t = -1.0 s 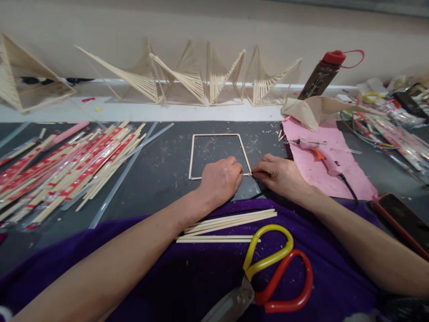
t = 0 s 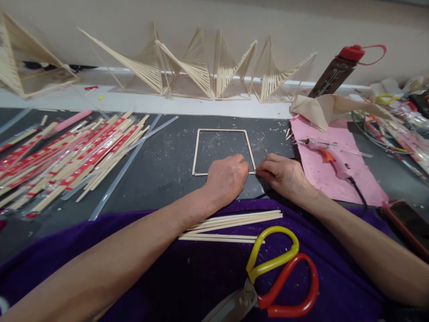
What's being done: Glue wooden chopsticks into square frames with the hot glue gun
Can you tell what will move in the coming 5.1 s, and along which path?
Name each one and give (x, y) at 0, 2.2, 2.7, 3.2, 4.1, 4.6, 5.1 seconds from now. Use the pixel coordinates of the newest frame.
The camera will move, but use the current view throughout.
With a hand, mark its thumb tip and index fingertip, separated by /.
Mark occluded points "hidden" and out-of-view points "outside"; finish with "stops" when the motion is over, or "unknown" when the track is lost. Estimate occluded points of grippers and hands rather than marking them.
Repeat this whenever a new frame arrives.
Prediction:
clear and red plastic chopstick wrapper: hidden (203, 201) (291, 148) (249, 145) (256, 151) (238, 132) (241, 145)
left hand: (248, 172)/(244, 175) (244, 174)/(246, 176) (249, 159)/(242, 168) (267, 164)/(264, 131) (256, 168)/(254, 168) (241, 136)/(246, 130) (250, 152)/(245, 156)
right hand: (261, 170)/(259, 176) (201, 217)/(176, 216) (270, 146)/(243, 127) (287, 123)/(265, 124) (295, 101)/(270, 104) (243, 151)/(234, 148) (248, 144)/(238, 145)

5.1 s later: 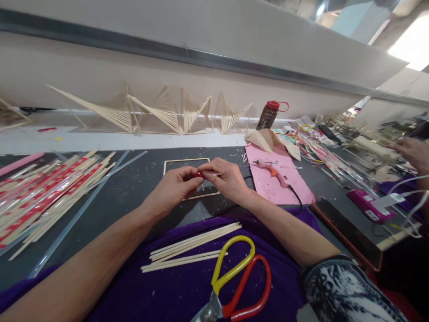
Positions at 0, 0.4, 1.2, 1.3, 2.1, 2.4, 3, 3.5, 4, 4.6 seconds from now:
clear and red plastic chopstick wrapper: (200, 174) (201, 175) (202, 174) (202, 175) (193, 185) (189, 187) (203, 177) (197, 185) (205, 180) (216, 175)
left hand: (207, 180)/(205, 183) (208, 180)/(204, 183) (204, 175)/(201, 169) (204, 176)/(202, 171) (203, 176)/(200, 177) (200, 174)/(199, 179) (208, 179)/(202, 179) (204, 170)/(200, 179) (209, 177)/(208, 174) (215, 187)/(212, 175)
right hand: (206, 173)/(198, 175) (206, 173)/(200, 176) (205, 171)/(207, 174) (205, 172)/(206, 176) (203, 176)/(197, 174) (204, 175)/(200, 173) (210, 176)/(207, 175) (209, 174)/(204, 173) (212, 172)/(211, 173) (224, 165)/(221, 166)

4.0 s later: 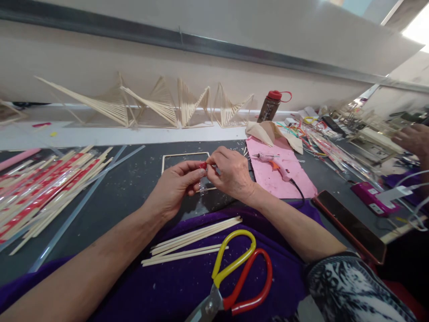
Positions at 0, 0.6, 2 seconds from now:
clear and red plastic chopstick wrapper: (203, 174) (215, 169) (228, 154)
single wooden chopstick: (197, 191) (197, 191) (186, 197)
left hand: (207, 171)/(206, 168) (214, 181)/(211, 170) (162, 196)/(167, 194)
right hand: (210, 165)/(209, 167) (223, 158)/(220, 160) (221, 191)/(219, 193)

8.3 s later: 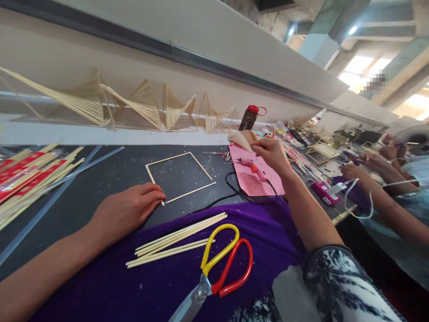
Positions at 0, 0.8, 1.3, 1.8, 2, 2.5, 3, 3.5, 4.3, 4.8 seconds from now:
pink hot glue gun: (252, 165) (252, 164) (254, 156) (272, 137) (256, 149) (214, 188) (199, 193) stops
single wooden chopstick: (190, 192) (188, 192) (188, 192) (187, 191) (188, 192) (187, 198) (175, 205) (172, 205) stops
right hand: (254, 148)/(249, 148) (259, 169)/(260, 164) (260, 162)/(260, 165) (264, 150)/(263, 153) (253, 156)/(248, 161) (215, 195)/(213, 203) (198, 200)/(203, 213) (198, 200)/(207, 213) (198, 200)/(207, 211) (197, 204)/(210, 214)

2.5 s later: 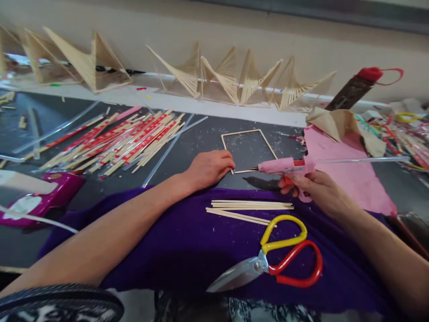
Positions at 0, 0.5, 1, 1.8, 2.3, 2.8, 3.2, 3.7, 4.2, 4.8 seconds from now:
pink hot glue gun: (292, 168) (272, 169) (269, 168) (271, 166) (270, 169) (270, 169) (273, 171) (280, 167) stops
single wooden chopstick: (255, 170) (243, 172) (240, 171) (240, 171) (239, 172) (240, 172) (241, 173) (244, 172) (243, 171) (242, 168)
right hand: (291, 176)/(282, 184) (270, 175)/(268, 190) (268, 176)/(272, 191) (268, 175)/(272, 189) (266, 179)/(275, 194) (266, 179)/(276, 194) (270, 180)/(279, 196) (278, 174)/(280, 191) stops

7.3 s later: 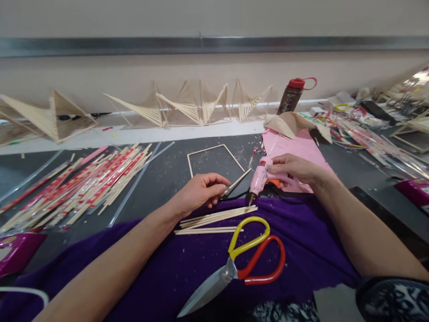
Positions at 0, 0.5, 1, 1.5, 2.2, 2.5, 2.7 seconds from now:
pink hot glue gun: (260, 177) (250, 185) stops
single wooden chopstick: (237, 182) (233, 184) (228, 189) (238, 158) (236, 160) (270, 135) (268, 132)
left hand: (226, 190)/(230, 188) (224, 189)/(226, 187) (226, 189)/(228, 186) (209, 175)/(214, 170) (222, 183)/(219, 188) (213, 173)/(213, 185) (218, 179)/(218, 185)
right hand: (268, 171)/(271, 177) (257, 186)/(263, 189) (237, 185)/(234, 185) (241, 143)/(242, 146) (238, 152)/(240, 155) (270, 130)/(271, 132) (272, 126)/(274, 129)

